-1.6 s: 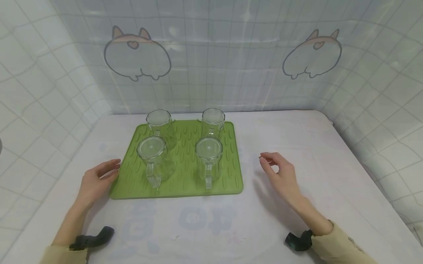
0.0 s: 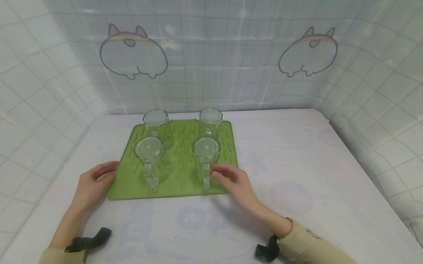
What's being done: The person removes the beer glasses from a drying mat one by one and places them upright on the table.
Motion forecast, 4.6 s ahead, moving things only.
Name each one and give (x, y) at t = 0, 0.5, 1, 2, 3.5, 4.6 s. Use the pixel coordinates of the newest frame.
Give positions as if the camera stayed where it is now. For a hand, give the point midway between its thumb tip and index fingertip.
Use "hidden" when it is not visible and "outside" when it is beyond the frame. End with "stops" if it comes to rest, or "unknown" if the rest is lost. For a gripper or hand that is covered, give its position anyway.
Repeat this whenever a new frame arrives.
clear glass beer mug: (206, 161) (206, 161) (207, 160) (207, 159) (217, 154) (224, 148)
left hand: (108, 168) (108, 168) (108, 168) (108, 168) (108, 168) (111, 146)
right hand: (206, 173) (197, 176) (197, 175) (198, 175) (208, 172) (216, 165)

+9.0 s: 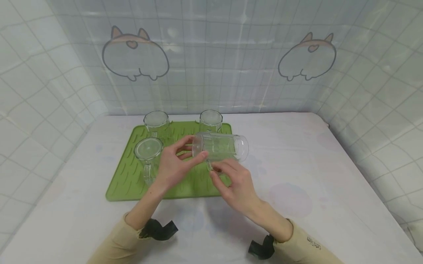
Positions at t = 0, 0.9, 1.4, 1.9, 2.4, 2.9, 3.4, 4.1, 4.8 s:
clear glass beer mug: (220, 147) (215, 140) (212, 135) (210, 133) (212, 131) (215, 132) (217, 133) (219, 135) (222, 140)
left hand: (196, 146) (188, 141) (184, 137) (181, 135) (185, 136) (187, 137) (190, 141) (197, 148) (204, 155)
right hand: (204, 172) (221, 157) (226, 152) (225, 152) (225, 155) (229, 152) (233, 149) (238, 146) (238, 147)

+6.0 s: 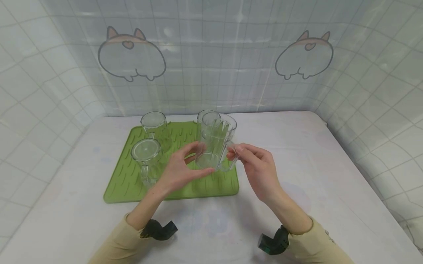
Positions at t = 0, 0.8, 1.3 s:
clear glass beer mug: (215, 142) (214, 142) (224, 137)
left hand: (203, 158) (200, 155) (180, 141)

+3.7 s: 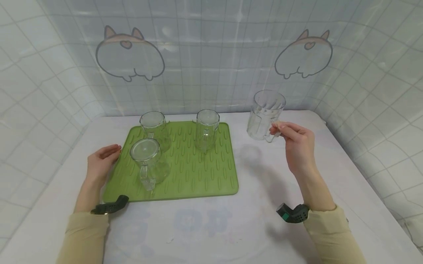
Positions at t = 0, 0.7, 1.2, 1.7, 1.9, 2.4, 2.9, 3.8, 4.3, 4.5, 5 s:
clear glass beer mug: (265, 115) (272, 114) (279, 114) (284, 116) (286, 116) (290, 118) (293, 120) (301, 125) stops
right hand: (272, 124) (278, 121) (286, 120) (290, 120) (292, 120) (295, 121) (299, 122) (308, 126) stops

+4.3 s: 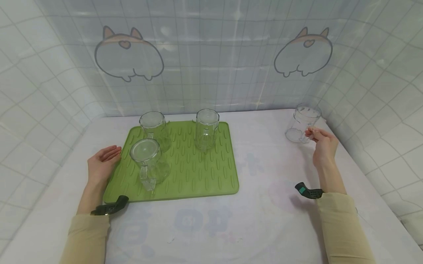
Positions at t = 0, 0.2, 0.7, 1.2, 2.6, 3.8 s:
right hand: (309, 125) (308, 126) (309, 127) (312, 125) (308, 113) (266, 121)

